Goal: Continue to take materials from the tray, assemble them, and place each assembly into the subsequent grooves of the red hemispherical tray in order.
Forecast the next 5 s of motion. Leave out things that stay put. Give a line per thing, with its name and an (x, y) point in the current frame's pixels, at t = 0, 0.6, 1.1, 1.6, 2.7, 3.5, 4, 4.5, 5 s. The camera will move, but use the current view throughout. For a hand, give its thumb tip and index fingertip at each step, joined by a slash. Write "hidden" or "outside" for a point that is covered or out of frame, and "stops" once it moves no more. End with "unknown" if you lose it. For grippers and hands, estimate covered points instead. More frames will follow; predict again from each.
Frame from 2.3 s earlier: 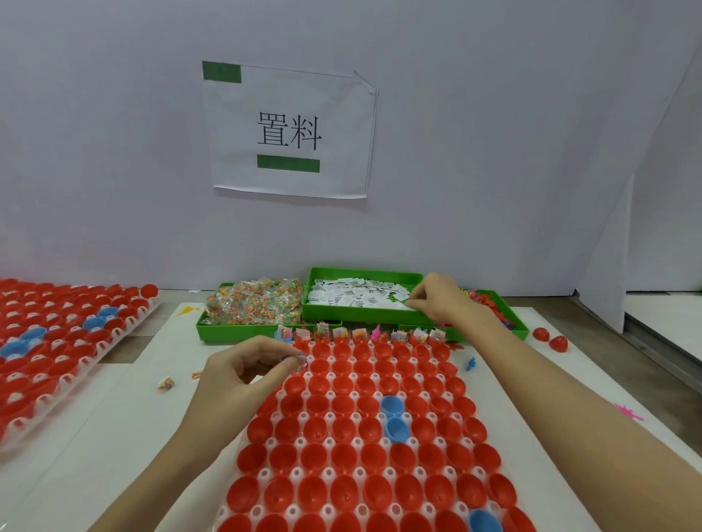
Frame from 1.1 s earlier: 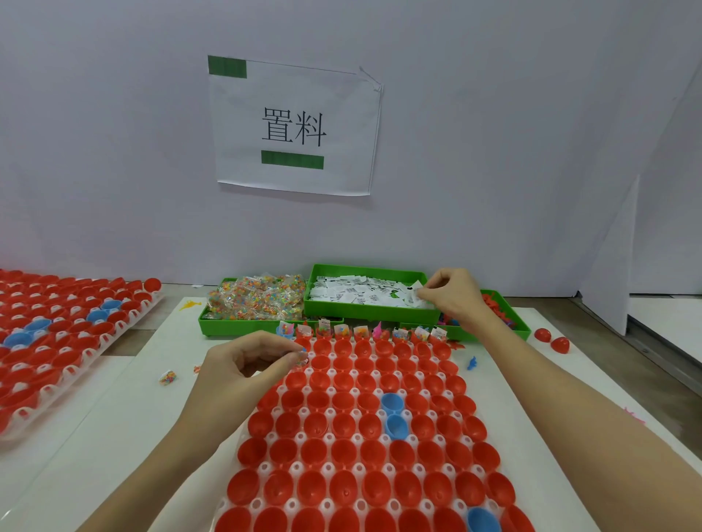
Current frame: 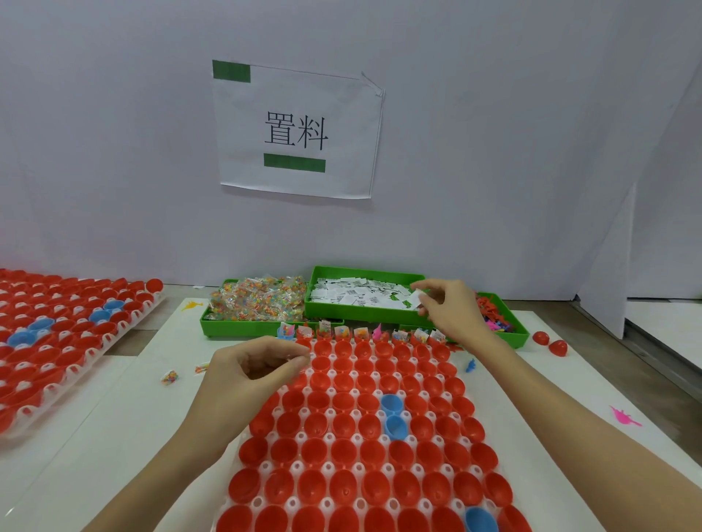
small clear candy packet: (326, 375) (350, 395) (351, 392) (328, 374) (328, 378) (338, 386) (336, 386) (343, 387) (324, 350)
small white paper slip: (416, 298) (361, 391) (347, 386) (322, 371) (322, 373) (332, 382) (331, 382) (342, 385) (322, 349)
small yellow plastic toy: hidden hidden hidden hidden (462, 302) (348, 367) (339, 385) hidden hidden
left hand: (304, 361)/(309, 352) (350, 401)/(350, 367) (349, 401)/(351, 378) (326, 382)/(325, 367) (323, 383)/(324, 374) (334, 388)/(335, 376) (338, 391)/(331, 367) (345, 400)/(335, 377) (331, 403)/(336, 393)
right hand: (423, 294)/(414, 285) (365, 384)/(357, 384) (371, 383)/(358, 371) (464, 302)/(453, 292) (468, 295)/(467, 293) (354, 369)/(347, 353) (345, 381)/(336, 377) (347, 387)/(344, 385) (324, 347)/(324, 345)

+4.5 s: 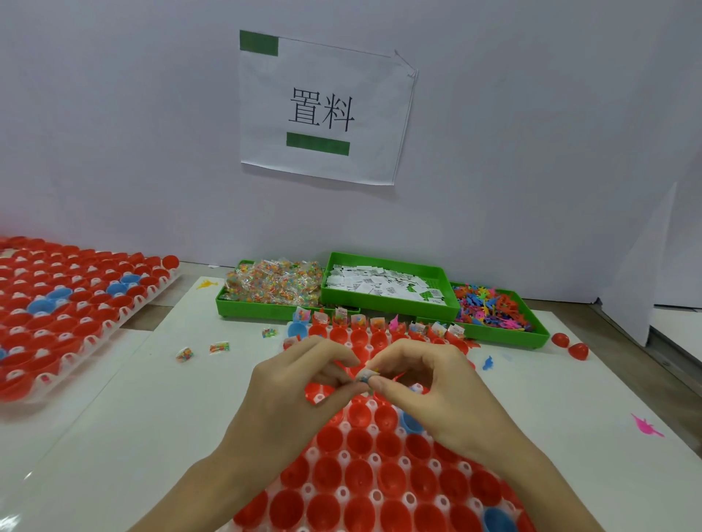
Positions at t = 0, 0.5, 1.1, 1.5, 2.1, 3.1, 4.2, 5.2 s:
small clear candy packet: (365, 376) (342, 337) (344, 326) (346, 316) (333, 339) (337, 349) (333, 350) (340, 348)
small white paper slip: (364, 374) (340, 336) (342, 326) (343, 315) (330, 339) (334, 347) hidden hidden
left hand: (366, 390)/(358, 366) (352, 392)/(354, 381) (354, 392)/(355, 368) (343, 378)/(345, 385) (345, 383)/(343, 382) (345, 389)/(352, 379) (343, 389)/(350, 376) (285, 305)/(291, 296)
right hand: (369, 377)/(365, 375) (343, 334)/(342, 332) (348, 321)/(347, 318) (352, 314)/(348, 309) (339, 333)/(334, 330) (348, 339)/(340, 335) (334, 351)/(338, 338) (441, 338)/(430, 346)

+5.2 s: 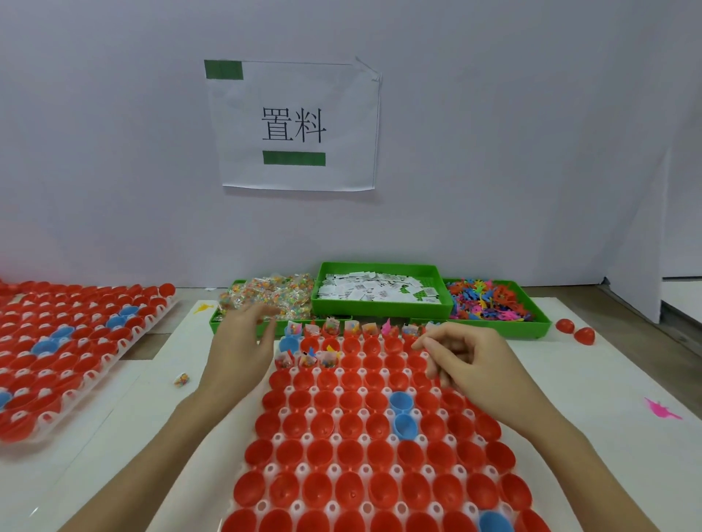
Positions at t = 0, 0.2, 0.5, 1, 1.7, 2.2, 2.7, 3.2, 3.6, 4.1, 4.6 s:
small clear candy packet: hidden hidden hidden (280, 299) (281, 303) (309, 344) (307, 356) (301, 357) (300, 358) (314, 359) (313, 357)
small white paper slip: hidden hidden hidden hidden hidden hidden hidden (422, 293) (425, 288) (431, 282) (425, 286)
left hand: (272, 321)/(278, 312) (300, 295)/(298, 289) (306, 312)/(303, 308) (288, 300)/(288, 300) (290, 307)/(259, 308) (312, 346)/(306, 344) (296, 361)/(298, 353) (295, 360)/(297, 351) (292, 360)/(293, 350) (306, 364)/(300, 356) (303, 362)/(301, 344)
right hand: (426, 339)/(414, 349) (425, 346)/(415, 355) (427, 341)/(417, 352) (427, 344)/(418, 353) (429, 344)/(419, 353) (431, 339)/(420, 347) (418, 290)/(416, 283) (417, 292)/(421, 295) (427, 287)/(421, 284) (436, 276)/(430, 271) (427, 278)/(429, 279)

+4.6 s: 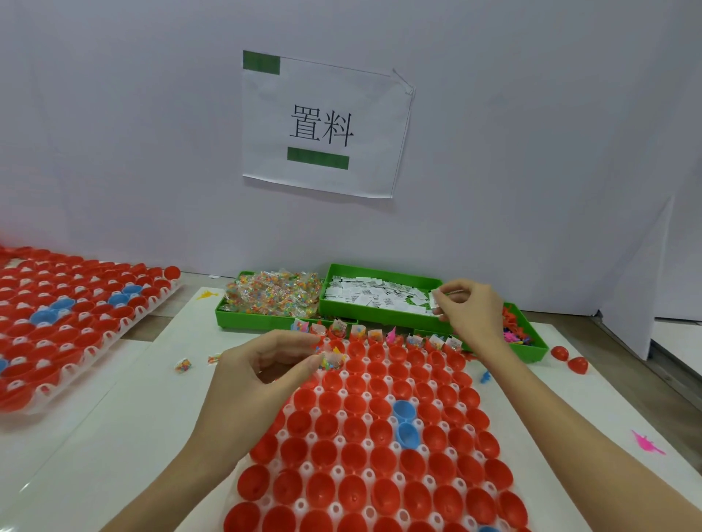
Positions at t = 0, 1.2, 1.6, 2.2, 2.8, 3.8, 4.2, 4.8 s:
small clear candy packet: (331, 359) (360, 405) (350, 391) (350, 394) (355, 406) (378, 414) (382, 361) (355, 365)
small white paper slip: (434, 299) (351, 399) (342, 386) (342, 388) (350, 401) (375, 407) (378, 356) (353, 362)
small red plastic toy: hidden hidden hidden (468, 314) (361, 393) (380, 404) hidden hidden
left hand: (320, 362)/(321, 344) (353, 408)/(356, 391) (342, 396)/(343, 378) (342, 398)/(343, 381) (349, 408)/(356, 394) (370, 414)/(362, 406) (359, 435)/(373, 387) (359, 437)/(375, 391)
right hand: (437, 292)/(438, 293) (422, 352)/(411, 344) (462, 325)/(469, 321) (468, 312)/(472, 315) (369, 394)/(366, 391) (380, 407)/(374, 396) (387, 353)/(381, 341) (359, 362)/(355, 355)

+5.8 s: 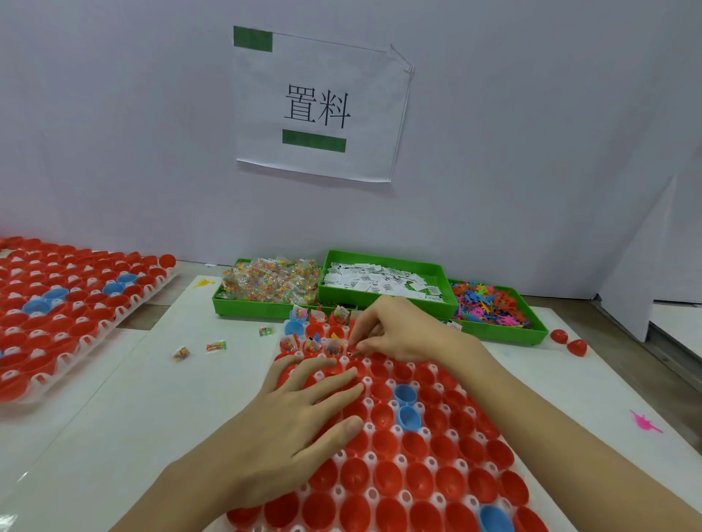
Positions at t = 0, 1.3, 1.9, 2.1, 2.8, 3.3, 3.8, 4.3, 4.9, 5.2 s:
small clear candy packet: hidden hidden (293, 292) (349, 344) (330, 364) (327, 360) (328, 361) (335, 355) (361, 389) (358, 383)
small white paper slip: hidden hidden hidden hidden hidden (421, 285) (425, 282) (428, 287) (355, 380) (357, 385)
left hand: (359, 418)/(374, 375) (279, 300)/(278, 296) (293, 298)/(292, 297) (338, 349)/(336, 347) (324, 368)/(327, 363) (322, 366)/(322, 359) (322, 367)/(322, 360) (324, 363)/(332, 350) (353, 390)/(363, 370) (346, 383)/(358, 375)
right hand: (357, 347)/(349, 344) (429, 330)/(416, 336) (442, 324)/(428, 331) (447, 324)/(433, 328) (427, 293)/(432, 303) (424, 283)/(425, 290) (422, 282)/(433, 293) (433, 291)/(428, 295) (369, 382)/(356, 385) (442, 320)/(426, 317)

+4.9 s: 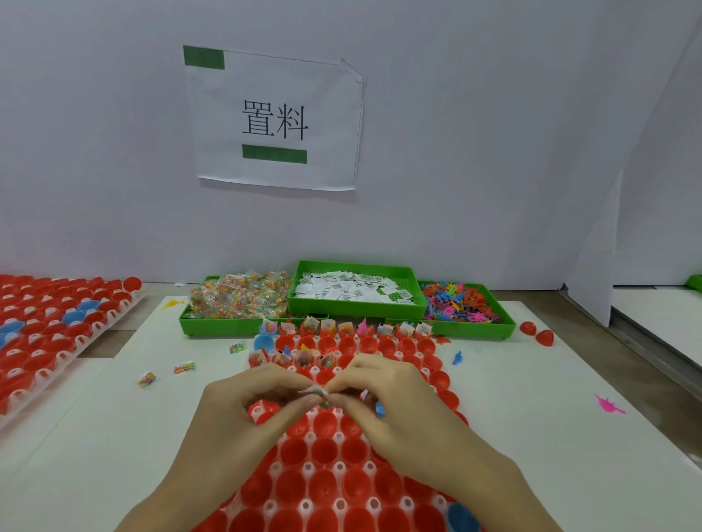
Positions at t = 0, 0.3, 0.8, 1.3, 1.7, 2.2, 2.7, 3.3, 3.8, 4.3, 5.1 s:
small clear candy packet: (322, 399) (319, 393) (310, 389) (310, 388) (314, 393) (327, 409) (335, 404) (395, 362) (349, 352) (348, 360) (345, 360)
small white paper slip: (316, 392) (317, 396) (309, 391) (309, 390) (312, 391) (325, 408) (336, 402) (390, 362) (347, 352) (345, 359) (345, 359)
small blue plastic toy: hidden hidden hidden (440, 303) (413, 320) (328, 407) hidden hidden hidden hidden hidden
left hand: (314, 401)/(322, 380) (307, 395)/(318, 386) (301, 392)/(311, 383) (302, 394)/(312, 385) (309, 404)/(313, 376) (328, 404)/(324, 403) (335, 415)/(329, 406) (364, 400)/(367, 371) (359, 394)/(365, 380) (355, 400)/(363, 377) (355, 401)/(364, 377)
right hand: (331, 392)/(319, 395) (404, 323)/(388, 322) (435, 316)/(439, 314) (451, 306)/(449, 305) (415, 312)/(412, 310) (330, 396)/(322, 393) (338, 411)/(330, 395) (394, 365)/(395, 359) (351, 351)/(350, 344) (346, 361)/(344, 355) (354, 349)/(344, 345)

